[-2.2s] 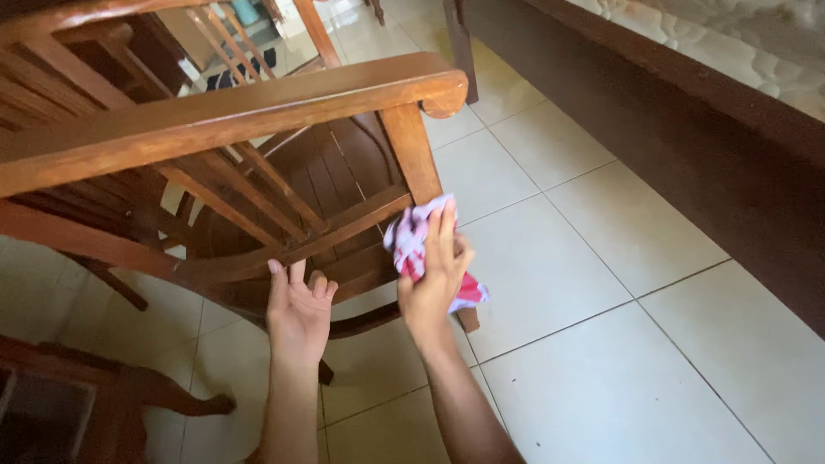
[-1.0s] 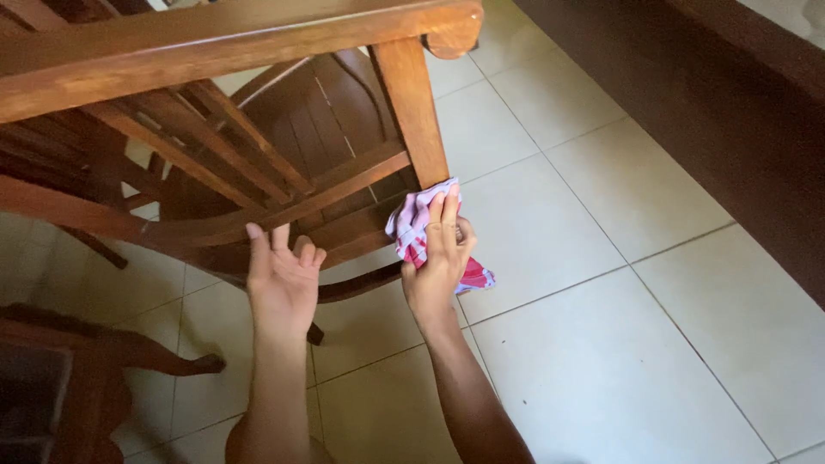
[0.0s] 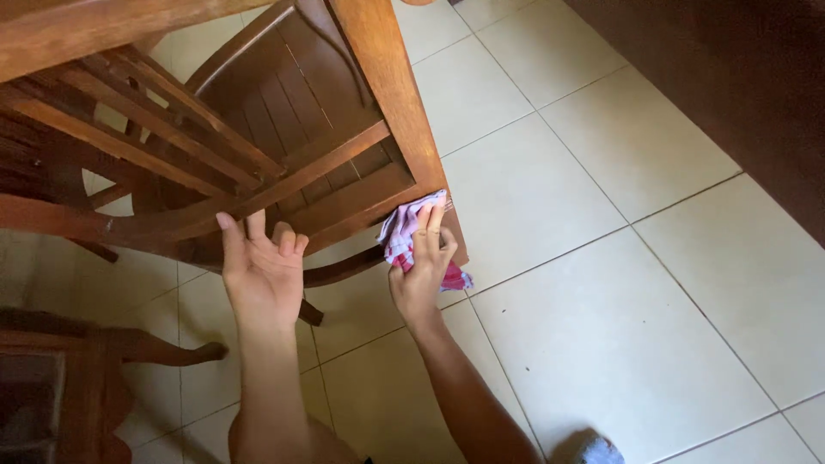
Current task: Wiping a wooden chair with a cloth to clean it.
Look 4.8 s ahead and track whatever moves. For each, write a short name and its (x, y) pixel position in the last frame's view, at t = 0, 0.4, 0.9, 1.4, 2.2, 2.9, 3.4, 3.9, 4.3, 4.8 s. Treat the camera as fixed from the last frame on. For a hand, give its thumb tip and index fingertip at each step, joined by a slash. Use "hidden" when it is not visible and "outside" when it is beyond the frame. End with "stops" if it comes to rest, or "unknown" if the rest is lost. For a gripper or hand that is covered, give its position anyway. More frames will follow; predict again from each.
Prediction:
red and white checked cloth: (418, 237) (426, 217) (389, 264) (460, 236) (474, 235) (461, 236) (473, 227) (456, 237) (473, 230) (475, 243)
left hand: (219, 218)/(246, 226) (221, 214)/(250, 223) (226, 214)/(251, 214) (224, 219)/(255, 215) (229, 224)/(257, 210) (231, 224)/(259, 213) (233, 225)/(259, 214) (230, 228)/(257, 212) (234, 227)/(261, 217) (226, 226)/(255, 217)
right hand: (401, 262)/(424, 204) (415, 232)/(404, 207) (388, 259)/(392, 264) (461, 219)/(472, 220) (448, 214)/(465, 217) (431, 221)/(437, 224) (460, 203)/(467, 207) (433, 220)/(443, 221) (451, 209)/(459, 212) (461, 219)/(475, 221)

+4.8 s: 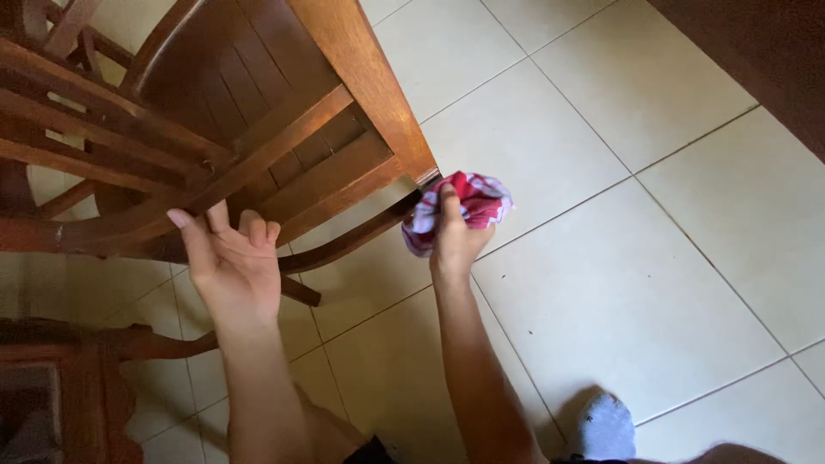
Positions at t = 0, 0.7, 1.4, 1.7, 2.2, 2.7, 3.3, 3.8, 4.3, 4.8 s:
red and white checked cloth: (458, 208) (446, 200) (441, 214) (459, 204) (457, 192) (448, 196) (445, 194) (453, 211) (455, 191) (446, 196)
left hand: (168, 215)/(204, 201) (172, 214)/(205, 197) (172, 225)/(206, 181) (171, 223)/(196, 171) (181, 221)/(218, 191) (175, 221)/(196, 166) (174, 222)/(206, 172) stops
right hand: (439, 182)/(455, 184) (426, 177)/(436, 181) (425, 204)/(434, 193) (450, 190)/(454, 181) (440, 181)/(448, 174) (433, 186)/(433, 181) (424, 185)/(454, 168) (439, 200)/(450, 189) (436, 185)/(456, 172) (428, 190)/(428, 186)

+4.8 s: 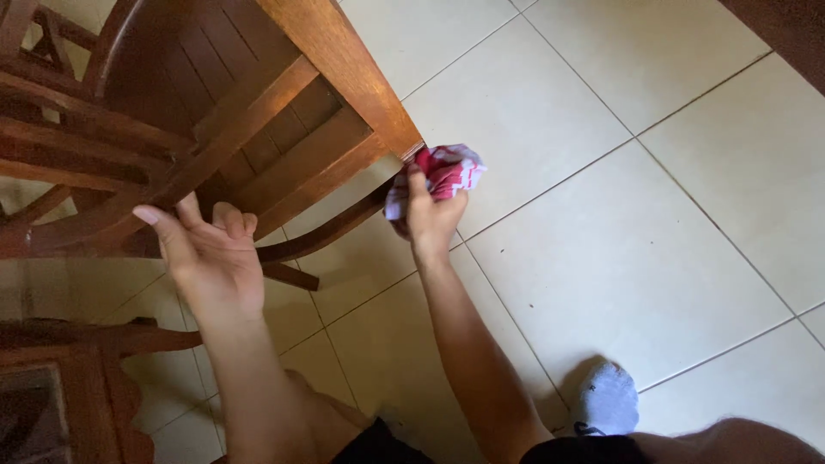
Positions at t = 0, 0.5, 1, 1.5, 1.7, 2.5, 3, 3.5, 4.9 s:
red and white checked cloth: (437, 178) (436, 175) (409, 217) (441, 180) (412, 186) (426, 190) (421, 191) (423, 190) (429, 196)
left hand: (142, 226)/(171, 168) (141, 224)/(166, 164) (137, 220)/(167, 163) (144, 219)/(191, 181) (144, 221)/(197, 196) (145, 220)/(192, 178) (152, 218)/(204, 191) (147, 223)/(204, 196) (150, 219)/(190, 173)
right hand: (418, 173)/(417, 168) (419, 168)/(424, 160) (394, 221)/(403, 197) (412, 182)/(442, 161) (379, 207)/(379, 194) (399, 201)/(399, 191) (391, 205)/(387, 195) (396, 198)/(388, 202) (405, 201)/(408, 199)

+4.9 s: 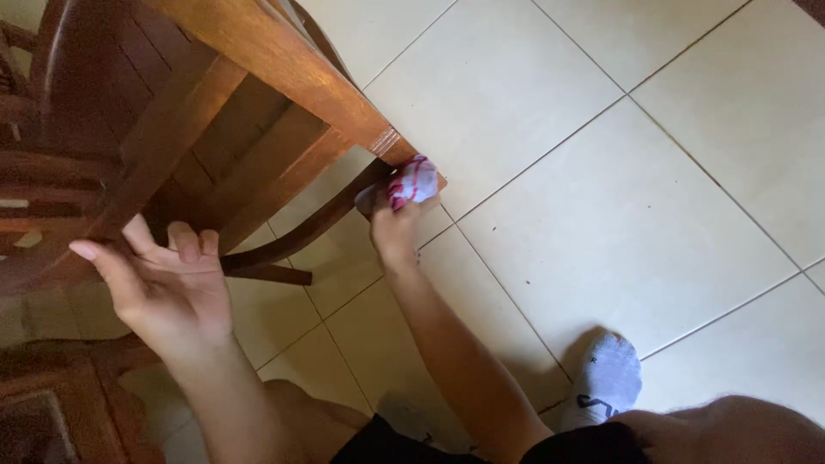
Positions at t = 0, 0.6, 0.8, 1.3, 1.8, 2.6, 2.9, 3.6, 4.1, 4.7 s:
red and white checked cloth: (409, 186) (395, 190) (401, 189) (424, 189) (401, 196) (397, 202) (411, 195) (401, 201) (431, 186) (419, 196)
left hand: (81, 260)/(121, 202) (81, 261)/(122, 203) (80, 259)/(119, 197) (81, 258)/(128, 209) (78, 253)/(127, 204) (77, 260)/(102, 194) (72, 265)/(101, 198) (64, 260)/(93, 189) (71, 261)/(102, 198) (68, 261)/(93, 195)
right hand: (384, 193)/(387, 191) (368, 205)/(367, 211) (377, 203)/(374, 205) (404, 199)/(406, 192) (372, 216)/(369, 216) (371, 219)/(369, 218) (383, 208)/(383, 200) (373, 216)/(370, 228) (409, 198)/(423, 180) (392, 205)/(389, 208)

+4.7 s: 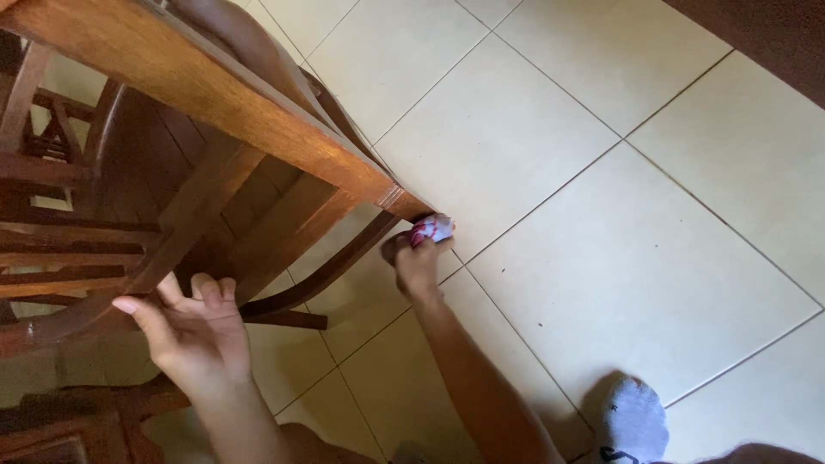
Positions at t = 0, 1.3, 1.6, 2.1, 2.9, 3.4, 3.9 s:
red and white checked cloth: (429, 232) (443, 230) (421, 236) (444, 235) (438, 244) (419, 252) (398, 191)
left hand: (119, 310)/(140, 251) (121, 313)/(160, 258) (118, 314)/(138, 251) (124, 319)/(164, 260) (120, 323)/(140, 260) (126, 319)/(152, 284) (113, 326)/(115, 263)
right hand: (404, 241)/(401, 244) (422, 245)/(426, 240) (396, 245)/(389, 252) (426, 244)/(439, 241) (424, 244)/(416, 248) (417, 233)/(419, 229) (396, 223)/(374, 202)

